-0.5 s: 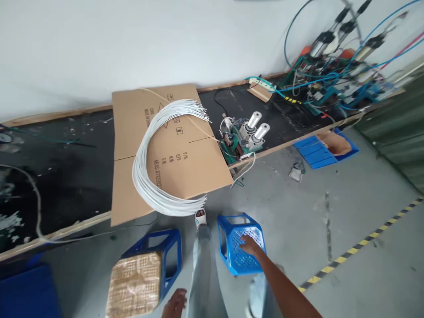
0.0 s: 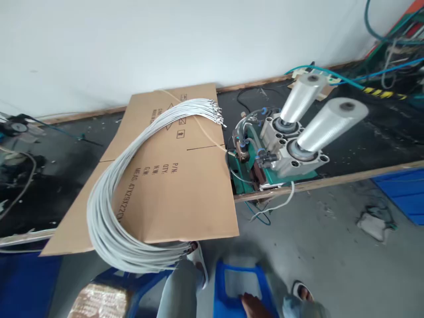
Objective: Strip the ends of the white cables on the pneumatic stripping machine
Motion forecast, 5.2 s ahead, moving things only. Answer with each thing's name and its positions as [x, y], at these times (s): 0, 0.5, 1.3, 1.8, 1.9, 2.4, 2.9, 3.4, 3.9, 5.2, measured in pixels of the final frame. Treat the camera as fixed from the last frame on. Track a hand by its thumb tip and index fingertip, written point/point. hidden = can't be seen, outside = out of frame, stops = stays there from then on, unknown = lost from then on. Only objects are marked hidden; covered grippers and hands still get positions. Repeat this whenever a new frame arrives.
blue plastic stool: [240, 293] [228, 290] [227, 307] [227, 307] [227, 307] [227, 307] [227, 307] [227, 307] hidden hidden
bundle of white cables: [107, 190] [107, 190] [131, 208] [133, 213] [133, 214] [131, 212] [133, 210] [141, 182] [160, 191] [146, 192]
bundle of white cables: hidden hidden hidden hidden hidden hidden [127, 240] [65, 203] [138, 197] [106, 190]
left hand: [206, 286]/[204, 286] [203, 281]/[205, 279] [166, 287]/[173, 266] [170, 282]/[175, 274] [170, 281]/[175, 275] [173, 280]/[177, 273] [157, 283]/[171, 287] outside [42, 195]/[57, 195] [233, 256]/[248, 227]
right hand: [234, 316]/[233, 304] [230, 284]/[228, 275] [166, 275]/[170, 251] [172, 268]/[172, 263] [174, 263]/[176, 261] [170, 269]/[174, 268] [164, 275]/[173, 270] [208, 231]/[229, 230] [237, 255]/[235, 247] [241, 247]/[235, 239]

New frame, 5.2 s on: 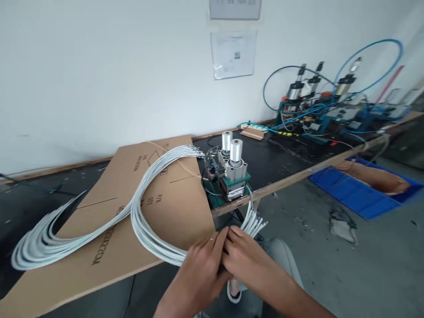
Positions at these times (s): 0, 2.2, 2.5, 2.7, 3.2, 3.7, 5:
bundle of white cables: [137, 216] [165, 206] [155, 214] [148, 212] [150, 208] [149, 207] [162, 198]
left hand: [217, 263]/[224, 231] [230, 230]/[220, 240] [230, 224]/[223, 238] [236, 231]/[228, 245] [235, 227]/[231, 237] [221, 232]/[220, 237] [237, 210]/[234, 219]

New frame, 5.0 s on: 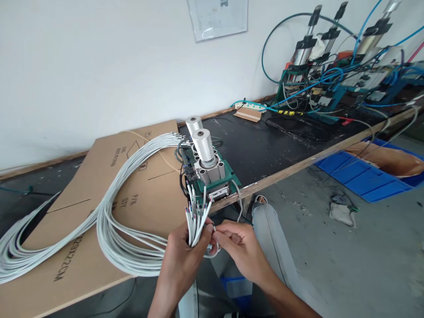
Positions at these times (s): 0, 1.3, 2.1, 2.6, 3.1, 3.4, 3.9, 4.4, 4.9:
single white cable: [218, 247] [218, 252] [216, 251] [216, 252] [222, 240] [226, 222] [223, 218] stops
left hand: [214, 223]/[213, 231] [213, 226]/[209, 239] [217, 225]/[213, 232] [215, 221]/[209, 238] [215, 212]/[214, 222] [179, 216]/[180, 215] [191, 215]/[191, 215] [193, 219]/[194, 217] [193, 218]/[193, 219]
right hand: [212, 233]/[211, 250] [213, 236]/[210, 250] [214, 235]/[209, 248] [216, 233]/[209, 249] [224, 243]/[218, 234] [232, 214]/[223, 207] [227, 206]/[218, 199] stops

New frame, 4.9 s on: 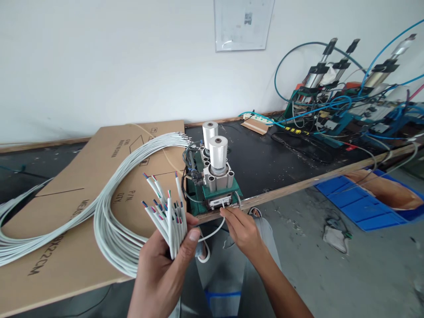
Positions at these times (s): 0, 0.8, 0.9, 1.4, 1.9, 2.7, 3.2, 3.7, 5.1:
bundle of white cables: [101, 216] [99, 218] [101, 215] [102, 217] [106, 217] [84, 231] [96, 217] [98, 219] [99, 215]
single white cable: [221, 226] [222, 241] [222, 245] [224, 265] [224, 250] [225, 253] [219, 231] hidden hidden
single white cable: hidden hidden hidden hidden hidden hidden hidden [218, 263] [203, 282]
left hand: [195, 225]/[192, 226] [195, 229]/[194, 229] [196, 232]/[192, 231] [195, 235]/[192, 235] [202, 240]/[197, 233] [213, 234]/[211, 241] [208, 224]/[207, 232] [209, 226]/[209, 232] [209, 232]/[205, 251]
right hand: [227, 216]/[218, 211] [225, 230]/[219, 224] [226, 238]/[220, 232] [232, 268]/[226, 256] [260, 283]/[253, 276] [251, 264]/[241, 258] [220, 228]/[212, 238] [216, 247]/[212, 258] [210, 245]/[206, 257]

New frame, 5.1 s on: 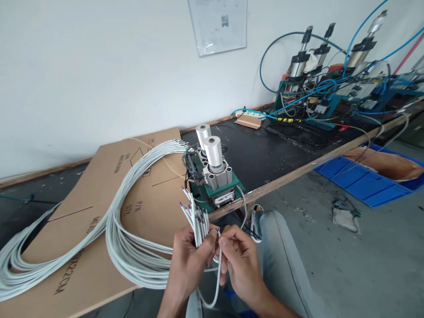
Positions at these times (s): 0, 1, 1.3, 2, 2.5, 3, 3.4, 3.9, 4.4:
single white cable: [219, 274] [221, 271] [231, 262] [232, 229] [232, 226] [234, 231] [233, 238] [233, 233] [233, 229]
single white cable: hidden hidden hidden hidden hidden hidden hidden [223, 222] [229, 269]
left hand: [217, 228]/[217, 245] [219, 223]/[216, 244] [220, 219]/[216, 237] [206, 217]/[203, 240] [208, 220]/[207, 236] [210, 221]/[211, 225] [220, 227]/[223, 228] [224, 231]/[226, 233] [223, 240]/[220, 252]
right hand: [220, 239]/[218, 251] [223, 233]/[219, 245] [231, 245]/[217, 242] [231, 212]/[222, 203] [232, 208]/[222, 204] [236, 216]/[225, 210] [250, 241]/[239, 233] [229, 221]/[225, 225] [233, 249]/[230, 261]

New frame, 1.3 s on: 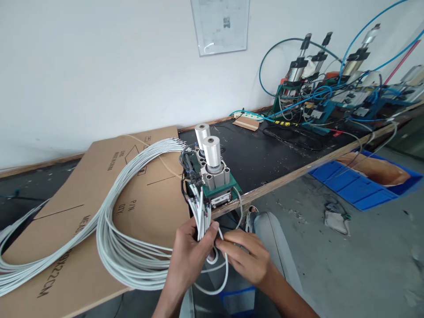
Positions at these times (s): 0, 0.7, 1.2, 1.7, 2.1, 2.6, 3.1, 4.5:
single white cable: [227, 265] [228, 231] [227, 228] [230, 233] [229, 240] [229, 236] [229, 232] [229, 229]
single white cable: hidden hidden hidden hidden hidden [220, 224] [223, 272] [219, 273]
left hand: [216, 221]/[212, 239] [202, 218]/[198, 242] [204, 221]/[203, 238] [206, 223]/[207, 227] [216, 229]/[219, 230] [220, 233]/[222, 236] [219, 242]/[216, 255] [222, 236]/[218, 253]
right hand: [226, 248]/[213, 244] [227, 214]/[218, 205] [229, 210]/[218, 205] [232, 218]/[221, 212] [246, 243]/[235, 236] [225, 223]/[221, 227] [228, 252]/[225, 264] [223, 248]/[218, 260]

